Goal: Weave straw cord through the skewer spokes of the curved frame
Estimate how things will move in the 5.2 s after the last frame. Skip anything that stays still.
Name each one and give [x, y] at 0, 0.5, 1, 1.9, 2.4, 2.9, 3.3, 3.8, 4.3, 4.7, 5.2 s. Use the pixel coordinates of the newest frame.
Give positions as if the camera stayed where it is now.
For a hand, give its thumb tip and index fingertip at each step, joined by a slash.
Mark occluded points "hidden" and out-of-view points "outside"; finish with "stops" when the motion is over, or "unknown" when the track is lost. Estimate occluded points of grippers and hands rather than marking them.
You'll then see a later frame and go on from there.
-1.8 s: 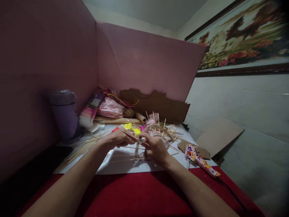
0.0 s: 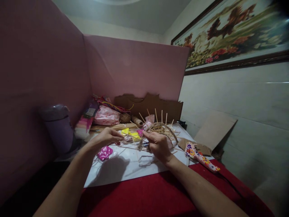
curved skewer frame with pink dotted half-round base: [157, 134] [158, 134] [159, 133] [156, 130] [155, 140] [154, 141] [155, 138] [156, 137] [156, 135] stops
thin straw cord: [98, 158] [106, 163] [108, 165] [110, 168] [92, 162] [92, 163] [95, 162] [95, 162] [95, 162] [95, 159] [126, 139]
right hand: [151, 141]/[142, 132] [152, 140]/[142, 130] [150, 137]/[143, 128] [144, 132]/[139, 125] [142, 141]/[135, 138] [139, 154]/[133, 144] [139, 148]/[136, 140] [140, 144]/[138, 137] [140, 145]/[135, 139] stops

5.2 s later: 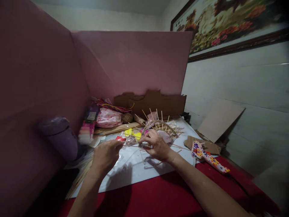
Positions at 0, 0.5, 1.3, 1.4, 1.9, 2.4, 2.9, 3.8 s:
curved skewer frame with pink dotted half-round base: [159, 136] [159, 136] [159, 136] [158, 136] [158, 136] [154, 136] stops
thin straw cord: [129, 143] [123, 150] [123, 150] [123, 151] [127, 147] [98, 161] [99, 163] [98, 165]
left hand: [121, 145]/[123, 145] [125, 147]/[128, 144] [123, 142]/[122, 145] [124, 144]/[123, 147] [126, 146]/[129, 143] [135, 150]/[138, 146] [135, 149]/[137, 150] [134, 143]/[133, 151]
right hand: [144, 146]/[139, 143] [144, 148]/[138, 144] [144, 146]/[139, 144] [144, 146]/[139, 144] [144, 146]/[139, 144] [142, 150]/[137, 146] [141, 151]/[139, 146] [142, 145]/[141, 149]

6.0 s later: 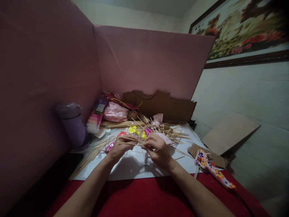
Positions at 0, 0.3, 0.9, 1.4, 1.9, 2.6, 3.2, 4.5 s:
thin straw cord: [102, 154] [101, 154] [101, 152] [101, 153] [101, 153] [101, 154] [101, 153] [110, 157]
left hand: [138, 145]/[138, 141] [140, 142]/[139, 140] [138, 142]/[138, 140] [137, 143]/[138, 140] [136, 142]/[137, 141] [136, 141]/[138, 142] [136, 140]/[138, 140] [129, 134]/[125, 142]
right hand: [143, 146]/[143, 148] [145, 143]/[145, 145] [142, 141]/[138, 141] [142, 142]/[138, 141] [142, 142]/[141, 143] [144, 142]/[143, 144] [142, 147]/[139, 141] [144, 146]/[141, 143]

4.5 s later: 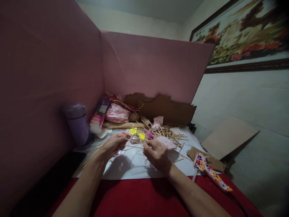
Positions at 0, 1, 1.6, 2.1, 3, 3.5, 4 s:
thin straw cord: [113, 157] [118, 165] [129, 165] [132, 161] [134, 164] [140, 162] [140, 161]
left hand: [131, 135]/[127, 143] [137, 147]/[133, 150] [145, 151]/[140, 155] [141, 138]/[140, 142] [139, 141]/[140, 144] [140, 146]/[142, 146] [139, 147]/[140, 147]
right hand: [145, 147]/[142, 144] [143, 145]/[141, 142] [145, 144]/[143, 141] [141, 145]/[141, 144] [141, 144]/[141, 138] [143, 146]/[142, 142] [145, 147]/[142, 142]

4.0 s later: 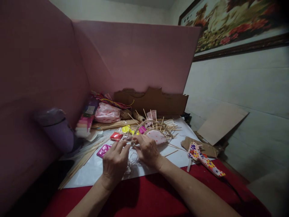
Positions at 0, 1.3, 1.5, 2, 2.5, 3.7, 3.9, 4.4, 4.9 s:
left hand: [129, 147]/[131, 146] [127, 146]/[131, 149] [128, 146]/[131, 149] [130, 146]/[132, 148] [129, 146]/[131, 147] [128, 144]/[128, 144] [127, 142]/[127, 143] [126, 143]/[125, 144] [128, 145]/[126, 142]
right hand: [136, 146]/[133, 141] [138, 146]/[135, 146] [137, 146]/[135, 146] [137, 147]/[134, 145] [135, 146]/[134, 143] [134, 142]/[133, 139] [133, 143]/[131, 139] [133, 146]/[133, 144] [135, 145]/[134, 148]

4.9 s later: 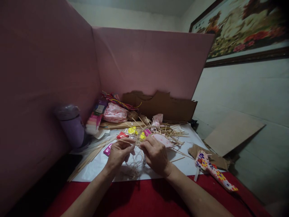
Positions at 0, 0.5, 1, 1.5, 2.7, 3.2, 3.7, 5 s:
curved skewer frame with pink dotted half-round base: [158, 140] [159, 141] [158, 137] [158, 137] [151, 141] [146, 161] [146, 168] [158, 175]
thin straw cord: [134, 164] [134, 164] [135, 164] [133, 166] [106, 158] [100, 172] [97, 173] [109, 184]
left hand: [136, 145]/[134, 143] [135, 146]/[133, 143] [134, 148]/[137, 144] [136, 150]/[141, 147] [126, 113]/[124, 112] [114, 119]/[123, 116] [115, 129]/[124, 125] [123, 144]/[122, 144]
right hand: [142, 146]/[141, 149] [141, 148]/[141, 149] [143, 148]/[141, 149] [137, 145]/[134, 141] [129, 102]/[134, 107] [122, 108]/[127, 114] [122, 118]/[128, 123] [126, 130]/[130, 135]

